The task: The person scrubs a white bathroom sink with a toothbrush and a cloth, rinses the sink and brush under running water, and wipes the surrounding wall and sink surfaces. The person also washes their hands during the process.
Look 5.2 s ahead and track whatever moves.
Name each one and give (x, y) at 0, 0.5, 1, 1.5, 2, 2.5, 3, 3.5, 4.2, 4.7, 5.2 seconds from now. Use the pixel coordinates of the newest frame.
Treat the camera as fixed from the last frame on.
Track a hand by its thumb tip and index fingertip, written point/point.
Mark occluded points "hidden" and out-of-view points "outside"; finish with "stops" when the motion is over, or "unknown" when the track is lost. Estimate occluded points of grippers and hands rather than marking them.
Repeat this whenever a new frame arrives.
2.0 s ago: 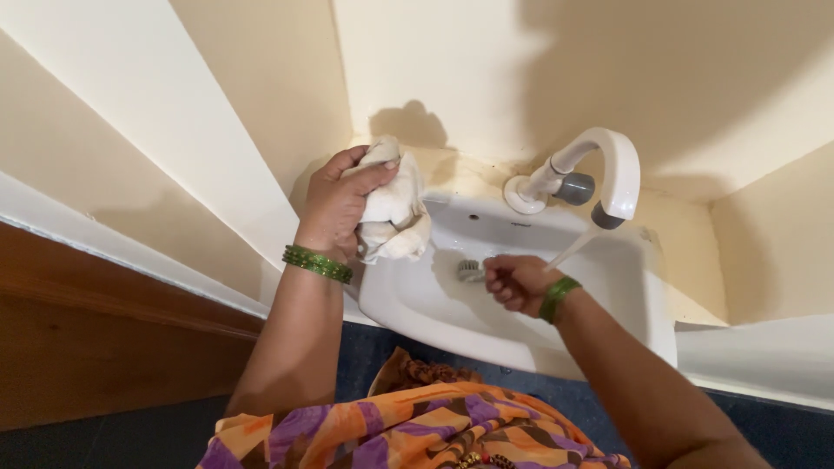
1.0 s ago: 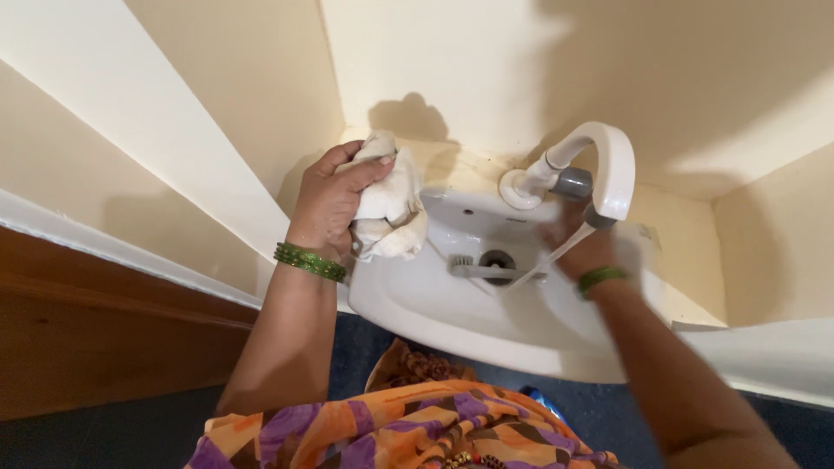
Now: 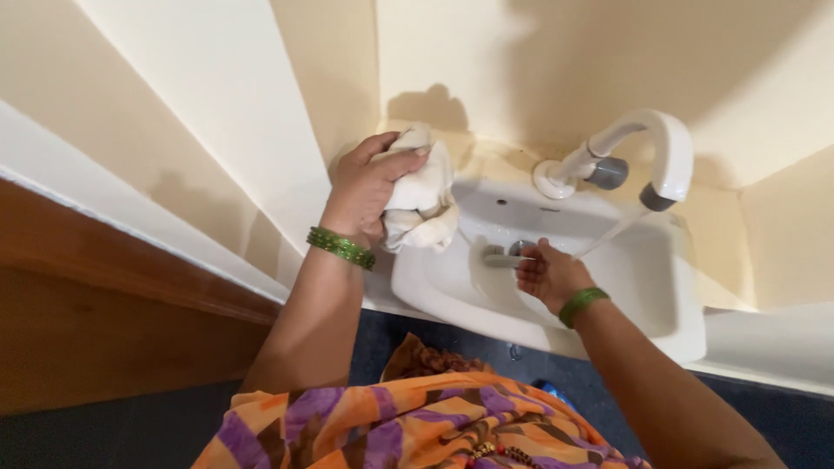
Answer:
white cloth: (420, 193) (421, 186) (426, 180) (426, 179) (427, 184) (425, 180) (416, 185) (396, 167) (382, 161) stops
left hand: (421, 151)/(410, 134) (423, 147)/(412, 130) (427, 140)/(412, 125) (426, 139)/(412, 125) (430, 142)/(416, 127) (425, 141)/(411, 122) (416, 142)/(410, 127) (421, 179)/(419, 151) (412, 173)/(406, 146) stops
right hand: (537, 240)/(521, 255) (535, 232)/(542, 243) (510, 262)/(512, 278) (568, 226)/(579, 221) (612, 228)/(645, 199) (561, 344)/(565, 293) (403, 228)/(392, 192) (533, 237)/(532, 248) (523, 211)/(481, 204) (534, 208)/(496, 196) (560, 227)/(525, 224)

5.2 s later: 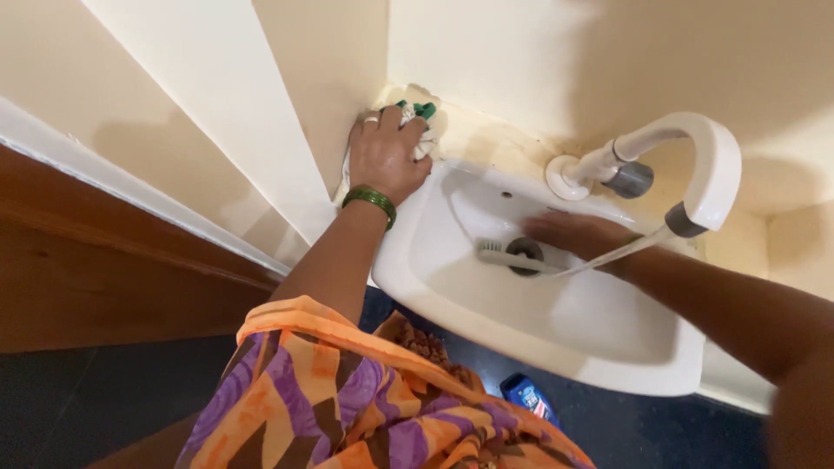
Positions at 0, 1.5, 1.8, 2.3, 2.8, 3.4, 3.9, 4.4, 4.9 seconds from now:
grey scrubbing toothbrush: (516, 261) (470, 218) (453, 254) (479, 182) (483, 188) (493, 181) (476, 181) (566, 212) (566, 215)
right hand: (564, 234)/(529, 225) (486, 239)/(482, 229) (478, 247)/(471, 236) (515, 203)/(505, 195) (522, 190)/(522, 193) (529, 180)/(533, 185) (511, 187)/(513, 189) (606, 218)/(606, 220) (595, 227)/(594, 228)

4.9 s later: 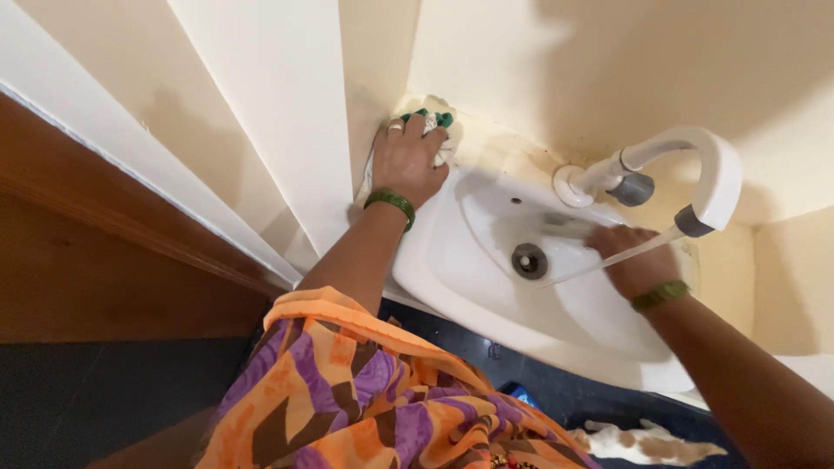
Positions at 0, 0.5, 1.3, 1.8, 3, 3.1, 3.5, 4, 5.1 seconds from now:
grey scrubbing toothbrush: (573, 229) (586, 235) (549, 264) (549, 264) (549, 264) (552, 263) (576, 226) (592, 228) (597, 250)
right hand: (601, 243)/(600, 244) (601, 245)/(601, 245) (567, 223)/(569, 219) (564, 230)/(559, 215) (565, 251)/(564, 238) (568, 270)/(569, 253) (603, 242)/(609, 240) (607, 241)/(609, 238) (603, 247)/(601, 248)

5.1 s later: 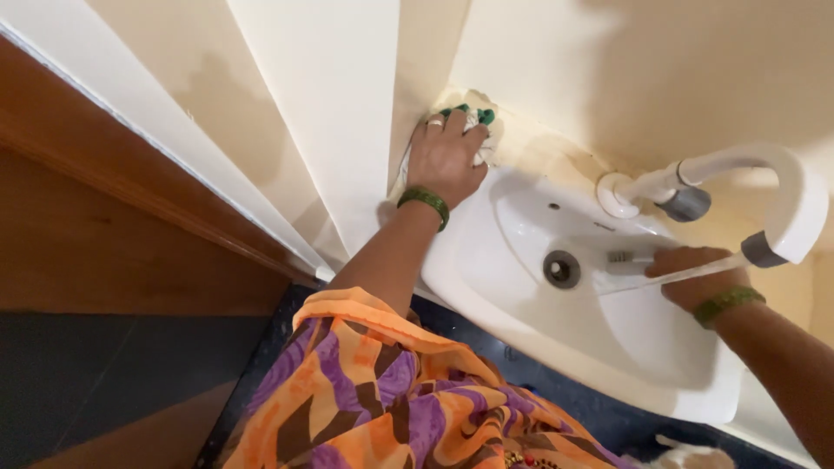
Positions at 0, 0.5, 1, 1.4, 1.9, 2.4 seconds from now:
grey scrubbing toothbrush: (632, 262) (524, 197) (515, 272) (533, 275) stops
right hand: (638, 259)/(635, 259) (534, 217)/(548, 223) (534, 270)/(541, 279) (551, 271)/(565, 285) (591, 228)/(575, 214) (625, 251)/(591, 241)

